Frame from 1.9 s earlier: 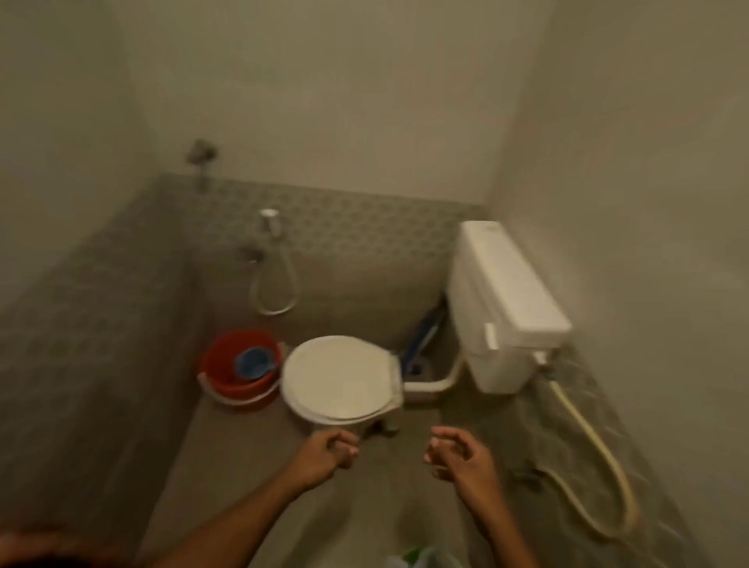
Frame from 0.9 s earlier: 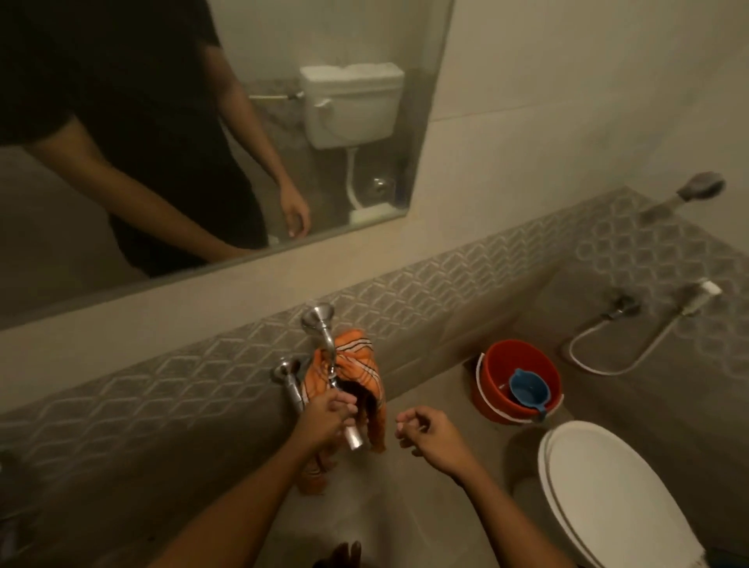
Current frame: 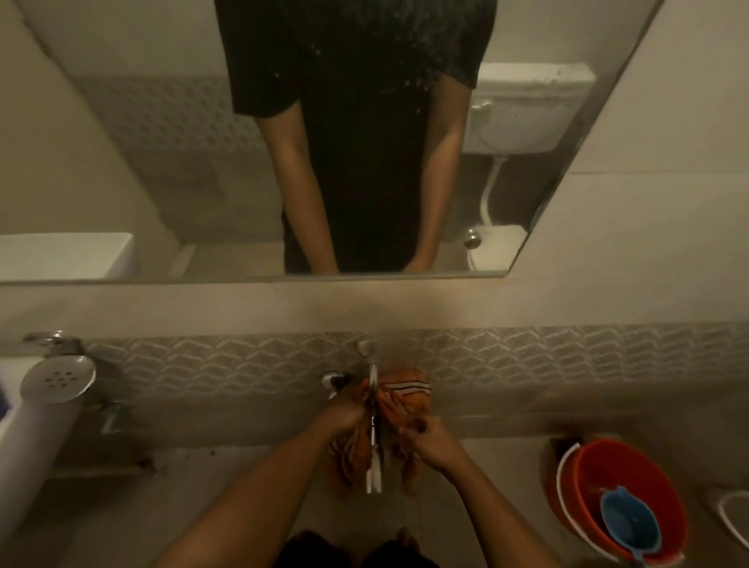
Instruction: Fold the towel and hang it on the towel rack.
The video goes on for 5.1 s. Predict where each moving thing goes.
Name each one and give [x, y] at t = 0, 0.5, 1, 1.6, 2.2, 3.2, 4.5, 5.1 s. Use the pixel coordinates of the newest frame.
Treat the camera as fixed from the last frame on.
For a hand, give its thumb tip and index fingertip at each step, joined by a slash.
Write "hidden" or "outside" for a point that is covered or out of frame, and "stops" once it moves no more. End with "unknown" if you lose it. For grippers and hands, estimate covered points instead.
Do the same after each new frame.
orange plaid towel: [384, 412] [344, 445] [258, 459] outside outside outside outside outside
left hand: [373, 402]/[378, 390] [269, 477]/[277, 482] outside outside outside outside outside outside
right hand: [401, 431]/[399, 439] [329, 415]/[324, 423] [141, 488]/[157, 483] outside outside outside outside outside

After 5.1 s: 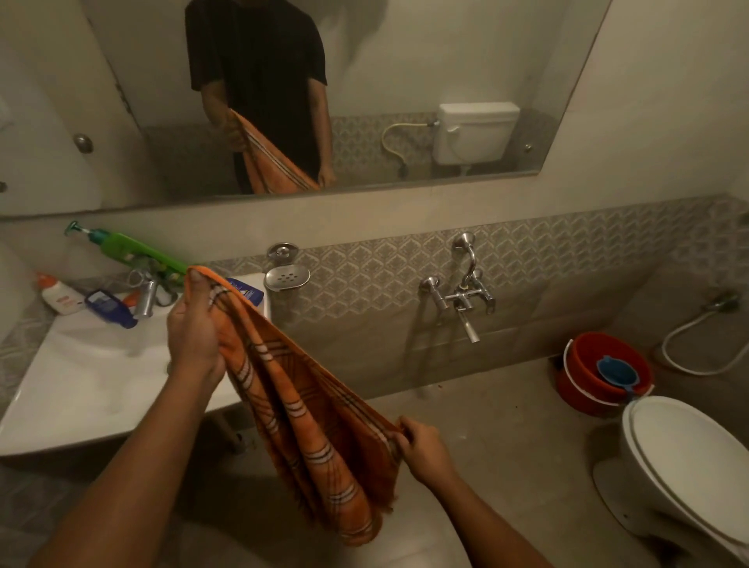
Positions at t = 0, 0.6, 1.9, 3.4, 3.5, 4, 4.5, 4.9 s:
orange plaid towel: [310, 416] [335, 433] [400, 449] [413, 447] [412, 442] [382, 488] [398, 490] [394, 537]
left hand: [198, 271]/[224, 284] [234, 284]/[258, 302] [390, 416]/[378, 413] [301, 405]/[308, 406] [298, 387]/[308, 388] [315, 404]/[309, 428] [299, 404]/[300, 428] [337, 432]/[338, 459]
right hand: [392, 434]/[402, 443] [486, 458]/[485, 471] [460, 364]/[466, 362] [511, 375]/[501, 378] [492, 395]/[490, 395] [536, 499]/[546, 506] [512, 484]/[528, 500] [433, 489]/[446, 506]

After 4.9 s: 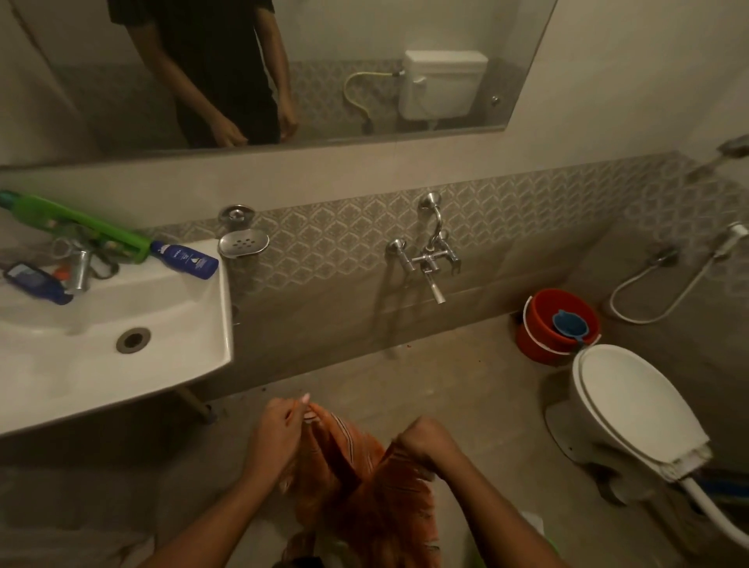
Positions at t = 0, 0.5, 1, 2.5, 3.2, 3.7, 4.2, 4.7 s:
orange plaid towel: [363, 492] [360, 481] [342, 464] [352, 358] [305, 321] [285, 355] [266, 387] [351, 361]
left hand: [303, 399]/[306, 425] [316, 383]/[311, 416] [356, 402]/[357, 418] [353, 270]/[358, 268] [288, 117]/[306, 140] unknown
right hand: [400, 445]/[412, 459] [410, 406]/[406, 423] [350, 419]/[342, 434] [315, 377]/[308, 359] [286, 394]/[278, 359] unknown

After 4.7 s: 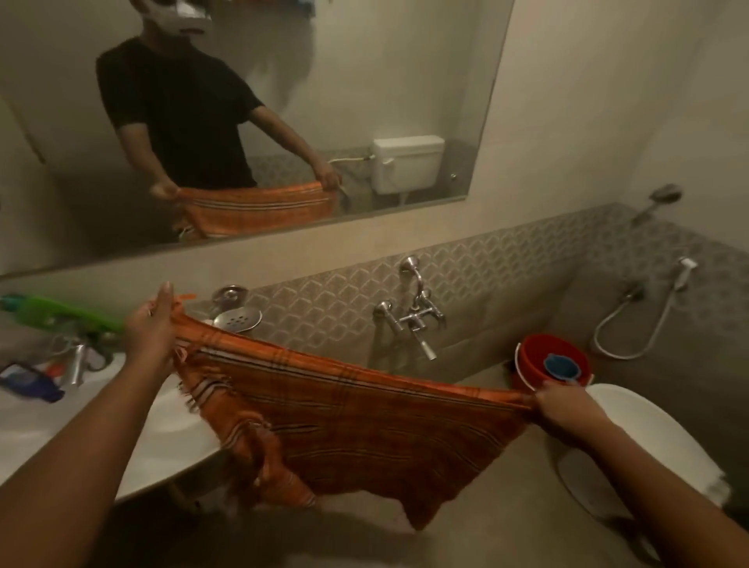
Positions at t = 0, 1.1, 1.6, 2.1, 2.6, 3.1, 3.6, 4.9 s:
orange plaid towel: [351, 427] [390, 434] [388, 398] [404, 386] [423, 371] [387, 371] [359, 347] [360, 381]
left hand: [163, 278]/[185, 306] [220, 341]/[226, 332] [169, 318]/[165, 308] [416, 270]/[405, 248] [423, 223]/[415, 218] [405, 236]/[394, 226] [312, 238]/[305, 225] [302, 340]/[307, 321]
right hand: [524, 407]/[528, 410] [599, 383]/[594, 377] [595, 329]/[606, 317] [412, 239]/[421, 227] [415, 225]/[420, 218] [407, 220]/[416, 223] [451, 323]/[440, 318] [443, 294]/[406, 319]

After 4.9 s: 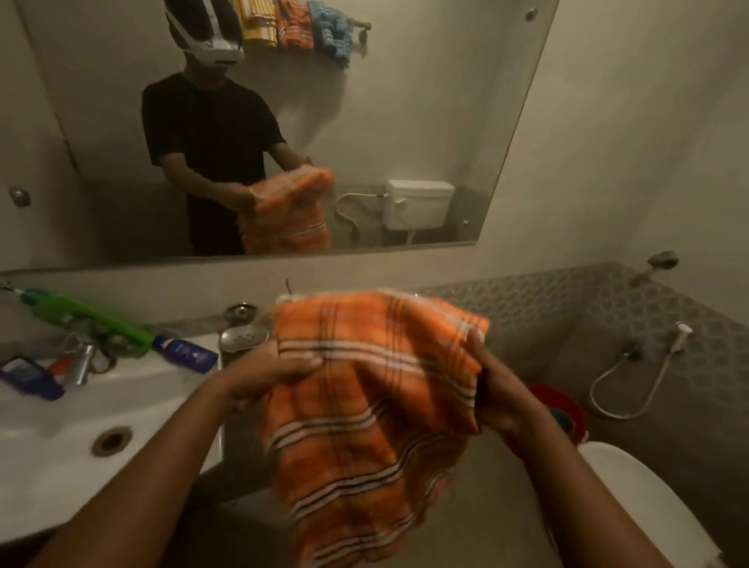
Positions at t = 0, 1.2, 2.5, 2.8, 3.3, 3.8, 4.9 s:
orange plaid towel: [372, 410] [359, 427] [381, 393] [383, 399] [385, 366] [417, 323] [394, 321]
left hand: [320, 363]/[324, 345] [287, 365]/[260, 323] [293, 346]/[291, 306] [306, 352]/[310, 322] [313, 307]/[316, 304] [323, 231]/[332, 229] [405, 250]/[410, 254]
right hand: [462, 332]/[420, 353] [447, 372]/[435, 362] [450, 349]/[472, 327] [454, 361]/[466, 332] [465, 347]/[467, 342] [511, 290]/[490, 295] [428, 265]/[425, 266]

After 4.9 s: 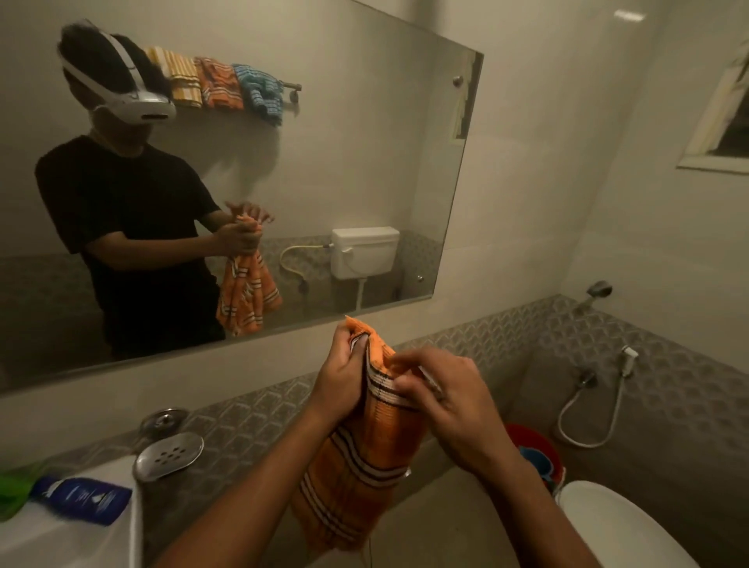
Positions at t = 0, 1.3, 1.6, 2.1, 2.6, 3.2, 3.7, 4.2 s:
orange plaid towel: [363, 439] [564, 549] [732, 545] outside hidden hidden hidden hidden
left hand: [363, 337]/[371, 340] [574, 435]/[553, 437] [739, 442]/[721, 433] outside unknown
right hand: [399, 375]/[392, 366] [601, 494]/[612, 472] outside outside unknown

